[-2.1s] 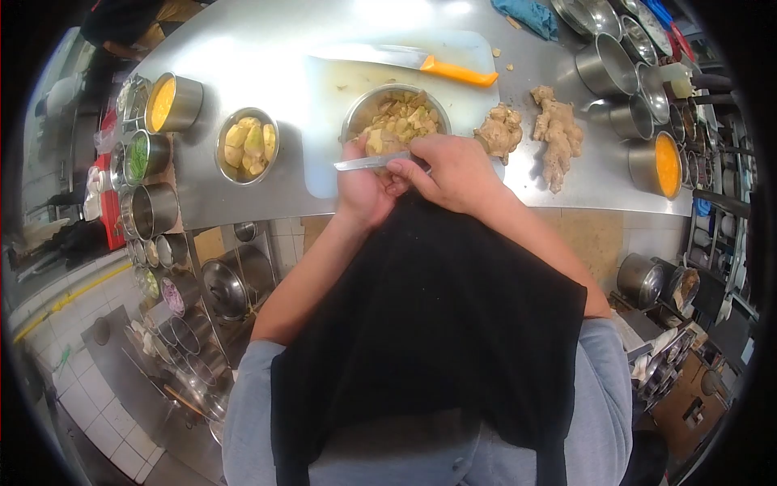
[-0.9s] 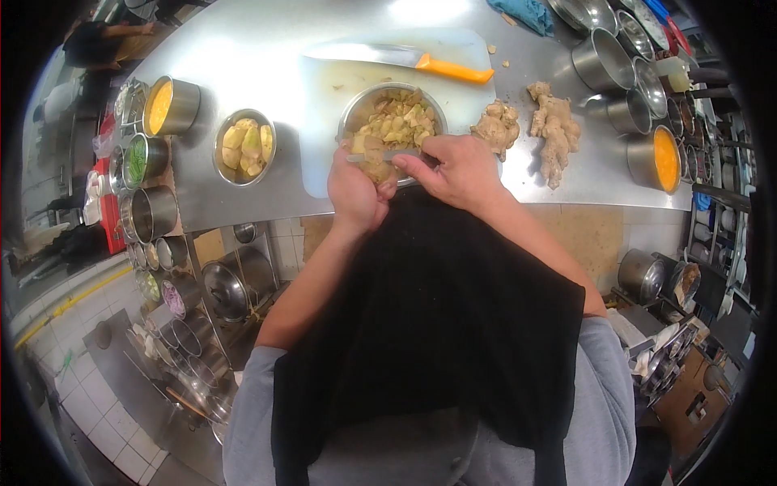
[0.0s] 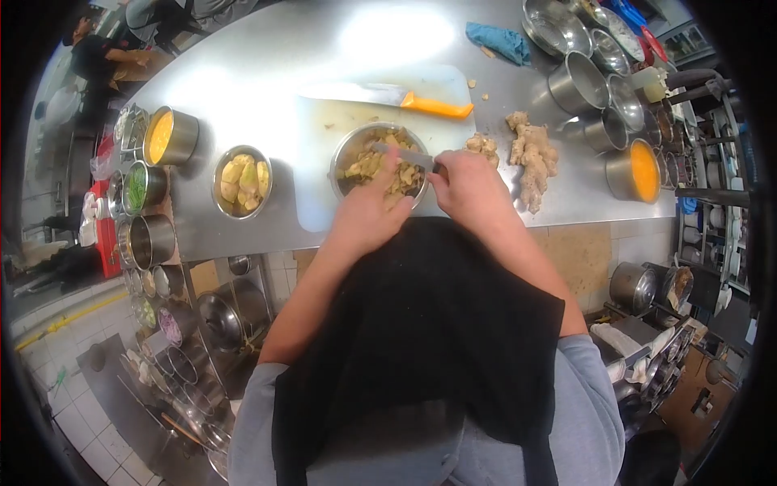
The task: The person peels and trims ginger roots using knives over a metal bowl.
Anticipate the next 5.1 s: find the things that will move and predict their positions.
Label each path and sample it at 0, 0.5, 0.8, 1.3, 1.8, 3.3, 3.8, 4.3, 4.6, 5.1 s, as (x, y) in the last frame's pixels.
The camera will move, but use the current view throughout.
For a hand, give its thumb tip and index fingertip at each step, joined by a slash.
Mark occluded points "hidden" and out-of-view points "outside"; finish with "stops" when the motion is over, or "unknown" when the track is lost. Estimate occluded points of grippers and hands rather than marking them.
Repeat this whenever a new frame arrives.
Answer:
small wooden-handled paring knife: (425, 162) (470, 89) (431, 71) (411, 78) stops
large orange-handled chef's knife: (391, 96) (391, 96) (391, 96) (384, 97) (456, 63) (363, 207) (365, 205) (366, 198) (359, 209) (370, 176)
small ginger piece: (393, 199) (372, 191) (366, 196) (358, 194) (362, 195) (369, 164) (368, 170) (365, 170) (367, 172) (370, 194)
left hand: (407, 199)/(388, 151) (385, 189)/(377, 181) (350, 182)/(369, 179) (338, 175)/(367, 179) (344, 175)/(373, 181) (343, 154)/(387, 150) (335, 165)/(379, 149) (337, 168)/(370, 166) (336, 168)/(371, 161) (339, 163)/(373, 162)
right hand: (434, 177)/(442, 172) (478, 93)/(477, 96) (435, 78)/(442, 75) (418, 116)/(416, 100) (478, 80)/(480, 81) (386, 223)/(384, 174) (392, 220)/(396, 167) (397, 210)/(399, 165) (388, 217)/(387, 169) (404, 195)/(411, 151)

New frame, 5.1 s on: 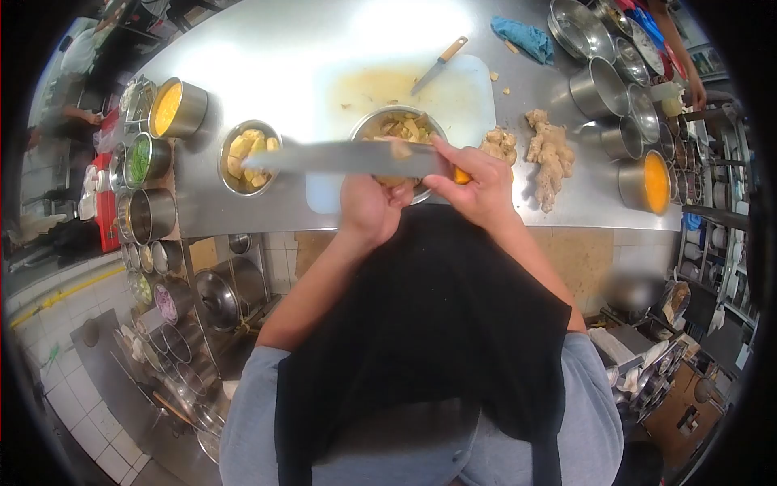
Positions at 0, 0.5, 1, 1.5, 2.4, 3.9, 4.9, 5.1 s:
large orange-handled chef's knife: (393, 159) (389, 182) (385, 187) (386, 191) (401, 159) (388, 186) (407, 146) (385, 187)
small ginger piece: (390, 177) (383, 157) (387, 153) (389, 152) (387, 180) (390, 150) (387, 169) (390, 152)
left hand: (360, 142)/(395, 145) (357, 148)/(392, 146) (356, 144)/(393, 141) (362, 140)/(404, 137) (354, 147)/(387, 145) (370, 138)/(412, 133) (362, 145)/(397, 151) (369, 140)/(412, 138)
right hand: (424, 182)/(436, 137) (416, 198)/(426, 151) (417, 196)/(423, 150) (408, 203)/(418, 154) (435, 180)/(446, 140) (409, 200)/(416, 153) (434, 174)/(448, 139) (409, 203)/(419, 156)

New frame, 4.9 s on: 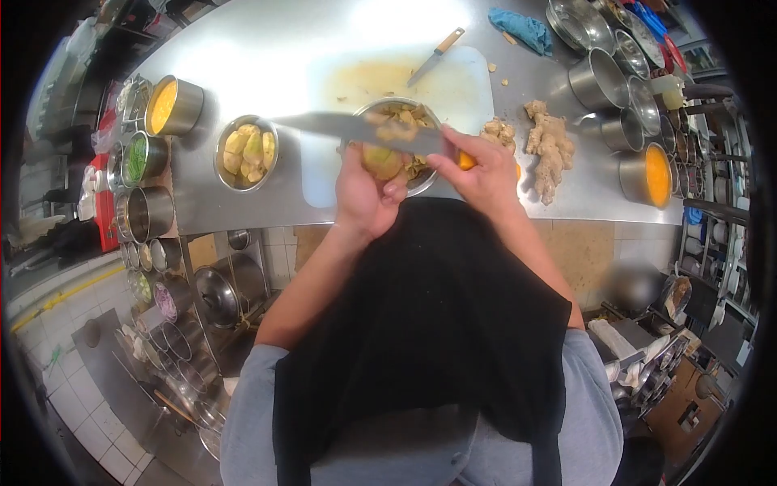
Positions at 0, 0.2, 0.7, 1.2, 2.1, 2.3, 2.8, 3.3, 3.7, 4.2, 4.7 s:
large orange-handled chef's knife: (403, 137) (380, 179) (385, 175) (393, 145) (403, 145) (422, 115) (447, 132) (527, 135) (443, 124) (374, 177) (378, 169)
small ginger piece: (382, 160) (385, 144) (385, 144) (379, 163) (382, 167) (382, 156) (426, 173) (390, 148) (399, 170) (392, 143) (391, 137)
left hand: (357, 137)/(392, 142) (363, 131)/(408, 129) (365, 133)/(397, 125) (354, 135)/(384, 135) (361, 135)/(387, 141) (357, 137)/(381, 143) (438, 175)/(446, 124) (397, 151)/(396, 135) (405, 177)/(407, 149) (368, 133)/(404, 123) (362, 128)/(405, 121)
right hand: (430, 165)/(444, 130) (405, 195)/(414, 147) (415, 186)/(422, 144) (427, 167)/(438, 131) (430, 167)/(443, 131) (438, 145)/(463, 116) (467, 164)/(493, 112) (546, 180)/(568, 155) (476, 174)/(494, 136) (410, 198)/(421, 144) (415, 186)/(427, 137)

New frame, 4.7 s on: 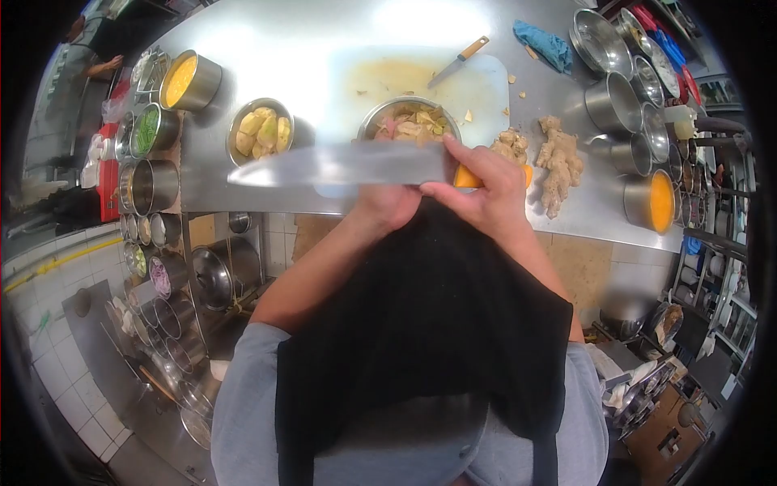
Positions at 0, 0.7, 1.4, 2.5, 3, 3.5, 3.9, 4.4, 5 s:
large orange-handled chef's knife: (396, 164) (402, 149) (402, 168) (406, 158) (405, 157) (407, 146) (406, 169) stops
left hand: (384, 122)/(426, 121) (378, 117)/(414, 117) (388, 120)/(436, 117) (388, 125)/(407, 119) (365, 125)/(391, 126) (380, 124)/(417, 129) (398, 128)/(435, 129) (394, 121)/(433, 119) (390, 123)/(432, 125)

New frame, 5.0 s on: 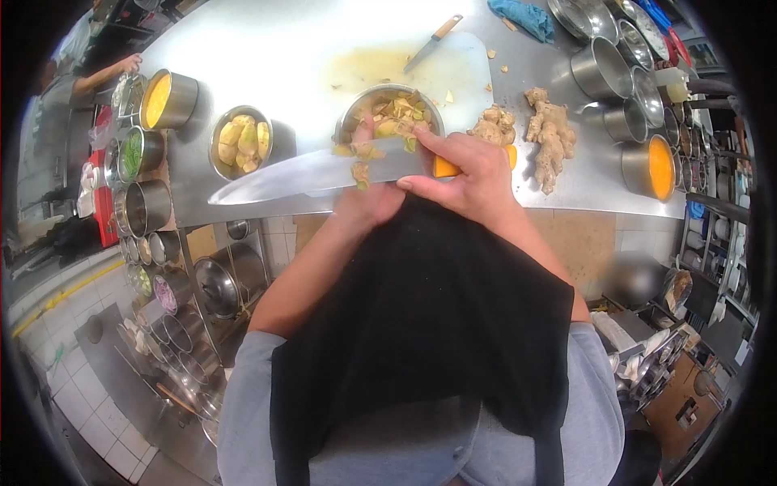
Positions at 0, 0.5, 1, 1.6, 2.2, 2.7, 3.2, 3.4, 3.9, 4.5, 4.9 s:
large orange-handled chef's knife: (379, 162) (407, 112) (377, 169) (403, 132) (381, 162) (391, 135) (379, 169) (395, 130) (381, 162) (392, 131) (384, 167)
small ginger piece: (385, 131) (381, 147) (379, 137) (378, 151) (382, 130) (380, 156) (387, 137) (384, 157) (380, 133) (389, 151) (394, 133)
left hand: (362, 116)/(407, 112) (362, 123)/(387, 124) (363, 123)/(402, 111) (354, 125)/(390, 128) (359, 120)/(404, 114) (357, 125)/(391, 128) (365, 125)/(406, 122) (365, 128)/(398, 132) (366, 123)/(378, 118) (368, 116)/(400, 123) (372, 116)/(415, 112)
right hand: (410, 180)/(421, 131) (433, 145)/(448, 116) (407, 186)/(418, 138) (439, 162)/(454, 127) (409, 182)/(421, 134) (425, 160)/(439, 118) (414, 185)/(425, 136) (427, 161)/(443, 119) (415, 179)/(425, 131) (425, 158)/(440, 120) (414, 184)/(426, 136)

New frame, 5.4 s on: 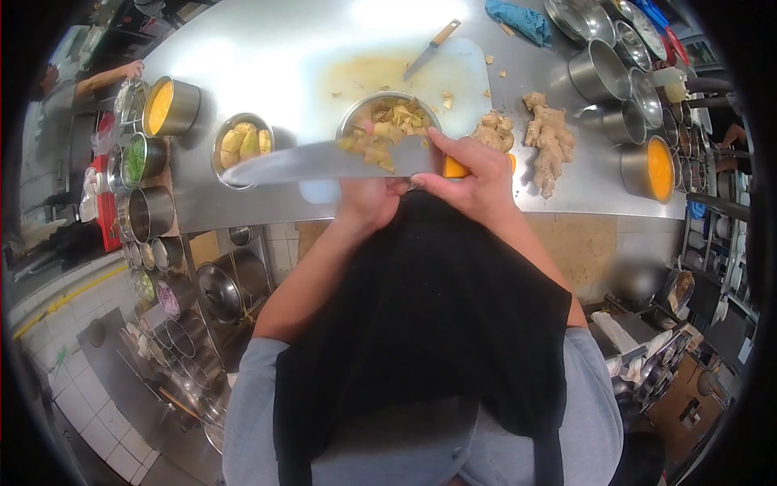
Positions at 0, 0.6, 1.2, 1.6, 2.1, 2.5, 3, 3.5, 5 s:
large orange-handled chef's knife: (387, 158) (387, 179) (379, 170) (374, 174) (409, 122) (438, 115) (459, 136) (525, 142) (577, 174)
small ginger piece: (387, 134) (392, 142) (384, 139) (373, 141) (371, 137) (406, 160) (427, 172) (373, 144) hidden
left hand: (361, 130)/(399, 128) (381, 134)/(416, 134) (360, 130)/(395, 121) (354, 133)/(384, 125) (350, 125)/(369, 128) (419, 164)/(414, 100) (427, 173)/(446, 113) (379, 146)/(373, 126) (450, 179)/(443, 146)
right hand: (421, 176)/(434, 131) (415, 195)/(425, 147) (411, 192)/(424, 143) (407, 192)/(419, 145) (429, 154)/(452, 122) (455, 146)/(481, 102) (478, 168)/(512, 110) (547, 196)/(579, 162) (571, 222)/(586, 203)

